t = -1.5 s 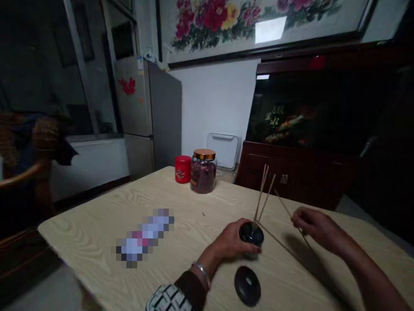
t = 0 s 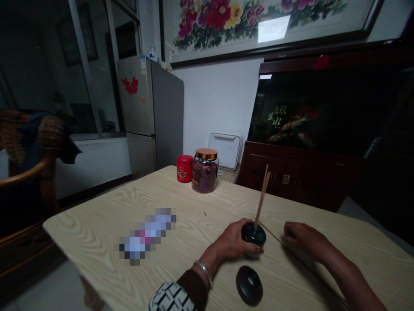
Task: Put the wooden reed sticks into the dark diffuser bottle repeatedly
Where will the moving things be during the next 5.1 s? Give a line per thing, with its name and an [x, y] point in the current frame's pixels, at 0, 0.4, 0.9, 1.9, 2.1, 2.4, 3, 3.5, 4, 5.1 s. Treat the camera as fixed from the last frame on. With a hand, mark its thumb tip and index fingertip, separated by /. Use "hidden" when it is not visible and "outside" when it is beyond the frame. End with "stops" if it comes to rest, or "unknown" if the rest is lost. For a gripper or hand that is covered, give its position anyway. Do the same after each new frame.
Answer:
wooden reed stick: hidden hidden hidden [291, 193] [279, 195] [266, 196] hidden hidden hidden hidden
wooden reed stick: hidden hidden hidden [289, 251] [289, 251] [289, 251] [289, 251] [302, 197] [292, 188] [273, 184]
right hand: [287, 237]/[287, 239] [291, 247]/[289, 248] unknown

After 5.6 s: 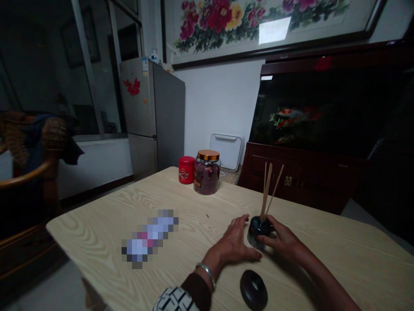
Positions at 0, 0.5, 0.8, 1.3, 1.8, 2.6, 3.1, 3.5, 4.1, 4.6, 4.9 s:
dark glass diffuser bottle: [259, 232] [260, 220] [262, 221] [262, 221] [262, 221] [262, 221] [260, 219] [256, 242] [257, 247] stops
bunch of wooden reed sticks: [267, 190] [267, 190] [267, 190] [267, 190] [267, 190] [267, 190] [267, 190] [264, 193] [311, 251] outside outside
left hand: [263, 263]/[249, 215] [256, 249]/[250, 219] [254, 243]/[251, 236] [259, 248]/[261, 222] unknown
right hand: [261, 237]/[259, 222] [265, 224]/[268, 218] [272, 244]/[283, 263] [295, 247]/[290, 235] unknown

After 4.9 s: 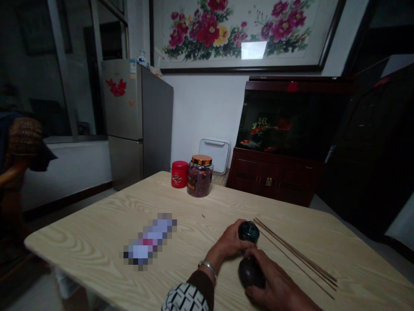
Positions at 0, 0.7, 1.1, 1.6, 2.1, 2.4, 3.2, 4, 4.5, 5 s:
round black bottle cap: [251, 273] [253, 215] [252, 217] [251, 218] [254, 220] [253, 217] [252, 217] [251, 219] stops
left hand: [255, 248]/[251, 225] [256, 249]/[250, 226] [254, 250]/[250, 226] [255, 249]/[250, 226] [255, 249]/[251, 225] [255, 249]/[251, 226] [255, 249]/[251, 226] [255, 249]/[251, 226] [255, 248]/[251, 225] [251, 255]/[242, 225]
right hand: [253, 284]/[244, 253] [252, 218]/[256, 213] [249, 222]/[250, 212] [254, 229]/[245, 210] [257, 236]/[248, 206] [252, 224]/[249, 213] [249, 218]/[251, 208] [253, 224]/[250, 205] [250, 223]/[250, 214] [257, 232]/[260, 218]

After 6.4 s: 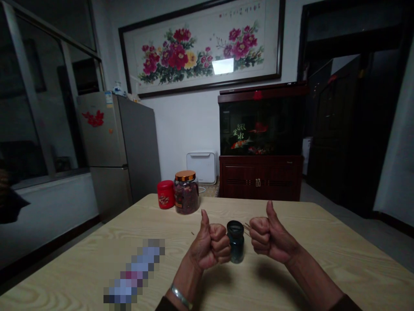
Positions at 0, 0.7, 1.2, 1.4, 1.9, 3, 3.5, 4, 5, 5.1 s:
round black bottle cap: [235, 228] [231, 226] [230, 227] [231, 227] [232, 228] [241, 231] [235, 279] stops
wooden reed stick: hidden hidden hidden hidden hidden hidden [274, 259] [272, 256] [246, 201] [245, 200]
left hand: [204, 210]/[213, 239] [242, 254]/[236, 235] stops
right hand: [267, 202]/[268, 232] [225, 230]/[234, 225] [228, 236]/[227, 215] [229, 231]/[230, 225] [236, 243]/[222, 220] [238, 238]/[240, 224] [238, 289]/[242, 271] [278, 255]/[275, 260] [246, 200]/[248, 198] [245, 199]/[247, 198]

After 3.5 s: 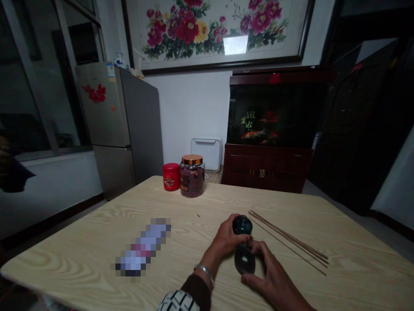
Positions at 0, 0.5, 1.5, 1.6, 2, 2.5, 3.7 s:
wooden reed stick: [287, 245] [281, 242] [260, 187] [259, 186] [246, 189] [236, 196] [236, 196]
wooden reed stick: hidden hidden hidden hidden hidden [284, 231] [271, 186]
right hand: [248, 270]/[252, 254] [286, 241]/[282, 245] [260, 186]/[261, 185] [259, 186]/[260, 184] [247, 194]/[248, 192] [276, 220]/[274, 219] [275, 180]/[274, 183]

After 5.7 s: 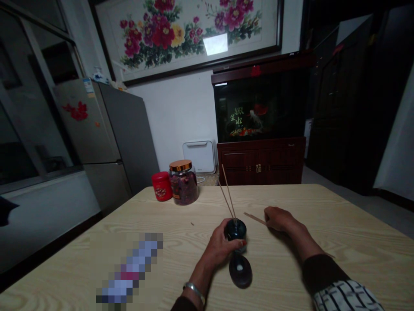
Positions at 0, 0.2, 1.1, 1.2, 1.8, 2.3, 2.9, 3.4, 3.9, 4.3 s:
wooden reed stick: hidden hidden hidden hidden [268, 220] [258, 177] [231, 193] stops

